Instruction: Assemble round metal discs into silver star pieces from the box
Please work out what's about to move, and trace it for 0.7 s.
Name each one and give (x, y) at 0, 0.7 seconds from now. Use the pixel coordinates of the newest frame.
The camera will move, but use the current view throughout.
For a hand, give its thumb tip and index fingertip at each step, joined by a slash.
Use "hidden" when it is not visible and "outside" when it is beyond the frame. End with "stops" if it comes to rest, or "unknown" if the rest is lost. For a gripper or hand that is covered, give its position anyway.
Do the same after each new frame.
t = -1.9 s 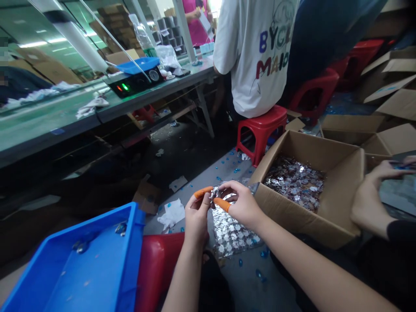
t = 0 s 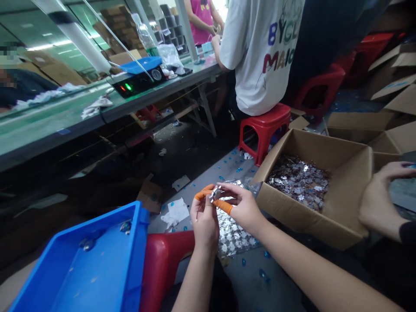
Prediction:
silver star piece: (216, 192) (226, 195)
round metal disc: (216, 194) (226, 195)
left hand: (210, 194)/(210, 191) (218, 202)/(221, 190)
right hand: (214, 203)/(215, 185) (230, 204)/(220, 189)

